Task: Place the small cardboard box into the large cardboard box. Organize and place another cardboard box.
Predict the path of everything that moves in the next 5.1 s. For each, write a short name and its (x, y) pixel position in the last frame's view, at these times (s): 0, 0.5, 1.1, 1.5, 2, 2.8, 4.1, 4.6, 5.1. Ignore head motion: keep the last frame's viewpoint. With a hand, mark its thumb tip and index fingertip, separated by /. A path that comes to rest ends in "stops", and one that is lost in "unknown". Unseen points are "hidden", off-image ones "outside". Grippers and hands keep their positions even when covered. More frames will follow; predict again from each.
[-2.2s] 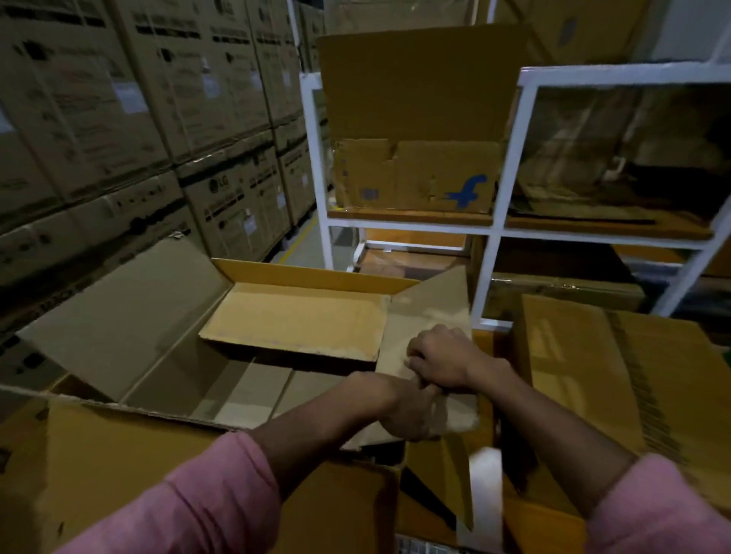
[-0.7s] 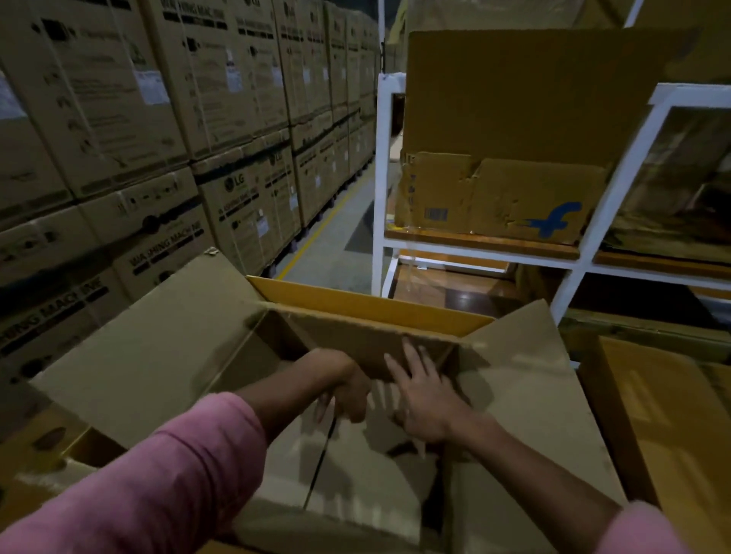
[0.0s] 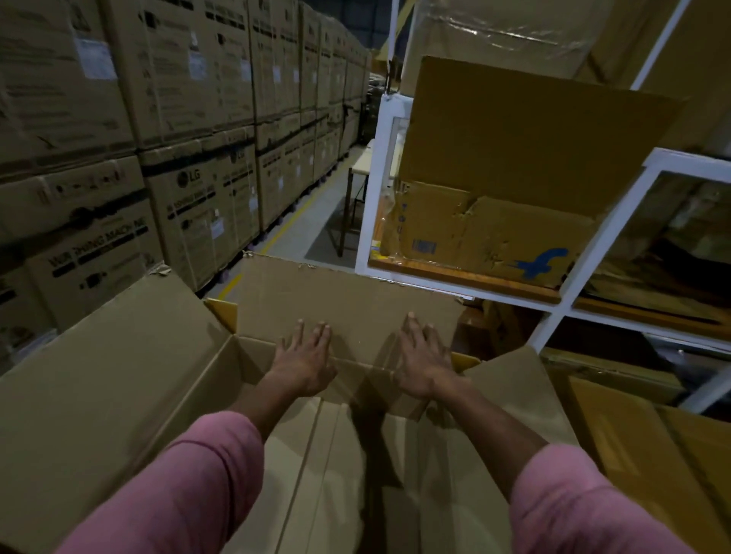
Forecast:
open cardboard box with pale inner flaps: (326, 445) (324, 450) (334, 422) (339, 425) (327, 426) (323, 447) (282, 425) stops
yellow-brown Eveready cardboard box: (657, 468) (657, 468) (657, 468) (657, 468) (657, 468) (657, 468) (657, 468) (681, 515) (634, 504)
left hand: (336, 364)/(327, 323) (337, 381)/(334, 339) (340, 361)/(330, 312) (343, 349)/(333, 304) (337, 341)/(324, 294) (352, 367)/(356, 343) (673, 484)/(668, 403) outside/(720, 553) outside
right hand: (394, 375)/(399, 327) (388, 378)/(395, 332) (393, 397)/(403, 344) (397, 399)/(405, 347) (387, 363)/(405, 314) (391, 374)/(396, 344) (655, 460)/(659, 395) outside outside

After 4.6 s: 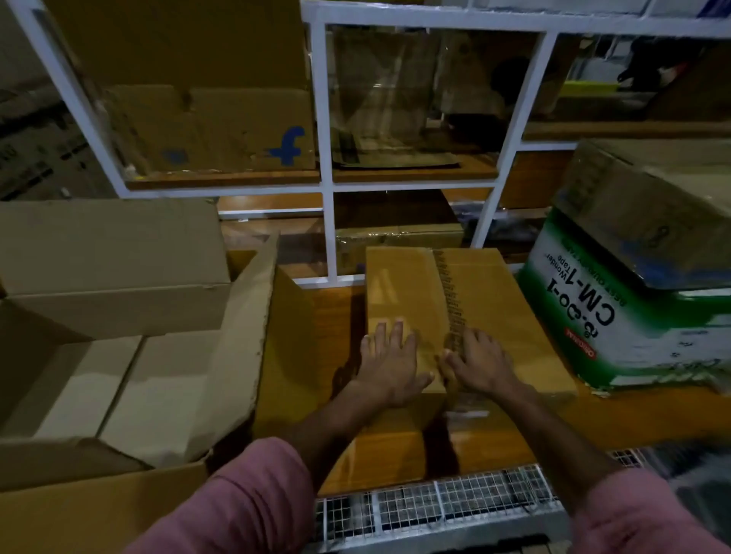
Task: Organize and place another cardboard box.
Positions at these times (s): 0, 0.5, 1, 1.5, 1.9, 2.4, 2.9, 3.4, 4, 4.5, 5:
yellow-brown Eveready cardboard box: (457, 326) (437, 330) (435, 336) (428, 355) (430, 354) (435, 347) (427, 352) (426, 352) (427, 352) (435, 356) (439, 303)
left hand: (432, 370)/(412, 330) (468, 360)/(438, 339) (456, 372)/(436, 342) (464, 395)/(428, 367) (444, 390)/(416, 363) (444, 377)/(415, 351) (412, 362)/(405, 327) (407, 336)/(381, 313) (390, 316)/(370, 308) (385, 294)/(362, 280) (406, 263)/(372, 225)
right hand: (444, 348)/(461, 333) (501, 345)/(504, 327) (496, 358)/(505, 342) (468, 402)/(492, 381) (478, 395)/(489, 393) (476, 351)/(479, 335) (500, 327)/(499, 318) (501, 323)/(502, 307) (479, 312)/(485, 300) (467, 286)/(474, 273) (502, 249)/(537, 203)

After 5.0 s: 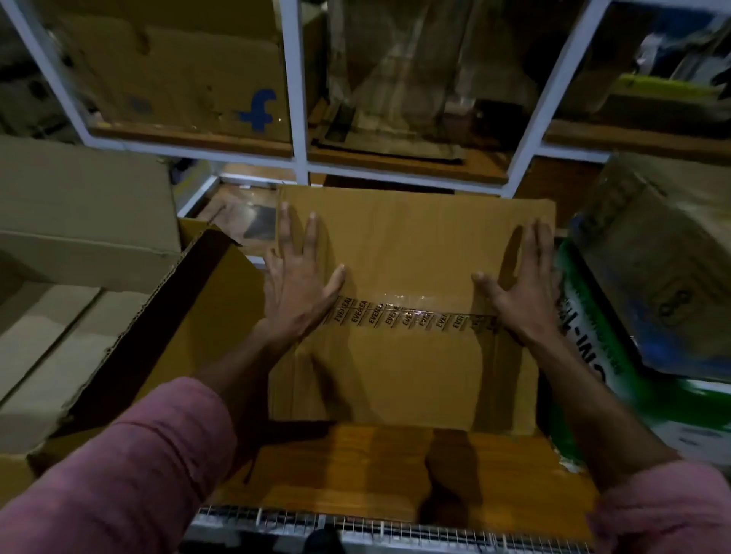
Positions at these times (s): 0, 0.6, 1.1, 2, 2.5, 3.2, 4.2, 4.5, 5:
yellow-brown Eveready cardboard box: (409, 314) (434, 345) (430, 333) (446, 363) (411, 414) (385, 370) (382, 348) (394, 337) (434, 250)
left hand: (347, 267)/(311, 214) (351, 255)/(323, 229) (356, 236)/(328, 233) (340, 321)/(309, 265) (323, 408)/(292, 375) (303, 402)/(278, 389) (321, 326)/(303, 302) (316, 313)/(302, 281) (274, 175)/(251, 129)
right hand: (472, 271)/(531, 221) (579, 300)/(578, 275) (556, 270)/(566, 278) (567, 315)/(604, 275) (507, 447)/(527, 397) (457, 416)/(476, 394) (440, 351)/(462, 331) (470, 338)/(495, 313) (602, 209)/(639, 158)

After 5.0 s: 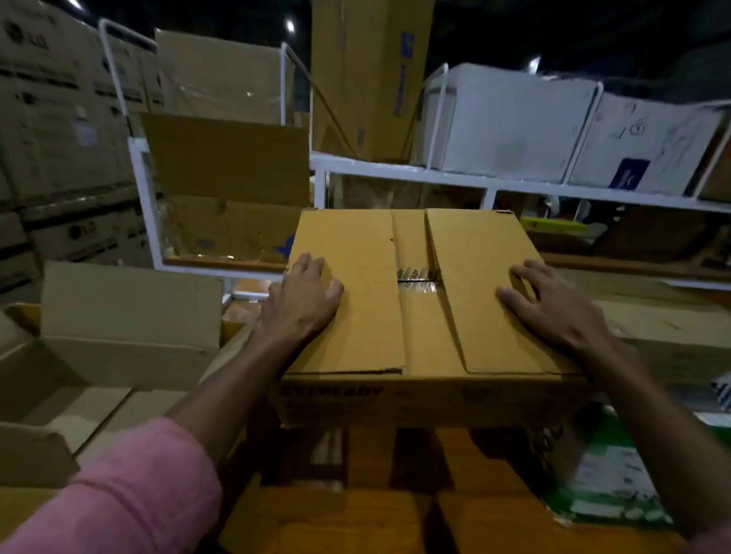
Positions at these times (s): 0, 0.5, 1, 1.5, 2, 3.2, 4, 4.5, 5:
yellow-brown Eveready cardboard box: (423, 314) (288, 254) (62, 286) (23, 353) (21, 371) (29, 402) (37, 392) (43, 395) (30, 397)
left hand: (337, 277)/(318, 256) (182, 188)/(172, 170) outside outside outside outside (125, 433)/(151, 413) (44, 440)/(65, 415) outside
right hand: (500, 286)/(515, 264) (368, 212)/(391, 200) (129, 245)/(172, 233) (73, 336)/(121, 320) (71, 366)/(119, 345) outside/(48, 428) (150, 417)/(169, 402) (85, 438)/(103, 419) (26, 445)/(42, 432)

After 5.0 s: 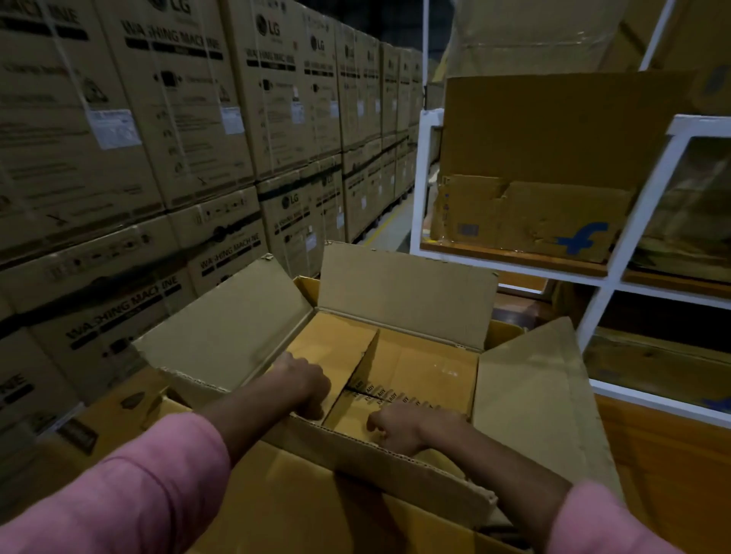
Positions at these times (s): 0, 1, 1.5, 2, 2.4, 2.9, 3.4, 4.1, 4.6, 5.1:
yellow-brown Eveready cardboard box: (365, 388) (353, 383) (350, 386) (348, 392) (349, 390) (364, 405) (357, 406) (381, 399) (379, 392) (377, 387)
left hand: (322, 410)/(316, 389) (315, 421)/(317, 394) (254, 400)/(230, 409) (260, 399)/(250, 384) (356, 334)/(341, 331) (341, 444)/(326, 435) (347, 445)/(334, 435) (411, 330)/(402, 317) (420, 368)/(408, 349) (407, 382)/(393, 373)
right hand: (376, 440)/(372, 423) (345, 422)/(307, 367) (352, 432)/(344, 390) (386, 402)/(400, 395) (367, 374)/(366, 395) (368, 460)/(370, 447) (392, 401)/(394, 356) (427, 337)/(433, 304) (437, 336)/(442, 301) (434, 319)/(441, 289)

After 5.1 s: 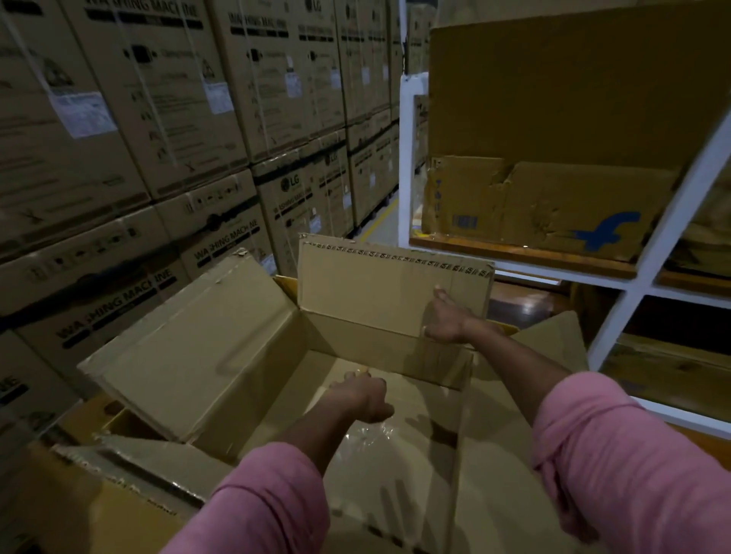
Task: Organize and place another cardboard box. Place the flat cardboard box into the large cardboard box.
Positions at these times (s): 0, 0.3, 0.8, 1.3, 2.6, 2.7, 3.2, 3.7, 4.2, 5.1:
yellow-brown Eveready cardboard box: (354, 411) (358, 410) (354, 407) (360, 402) (363, 408) (359, 409) (346, 400) (341, 392) (341, 392) hidden
left hand: (389, 407)/(375, 393) (397, 373)/(384, 346) (403, 377)/(391, 341) (422, 335)/(407, 307) (417, 339)/(406, 334) (415, 341)/(405, 336) (427, 374)/(418, 355) (468, 399)/(472, 323) outside unknown
right hand: (424, 329)/(435, 292) (419, 334)/(428, 297) (423, 343)/(433, 305) (437, 335)/(445, 289) (453, 323)/(459, 328) (452, 331)/(457, 334) (441, 348)/(445, 343) (465, 388)/(464, 316) outside unknown

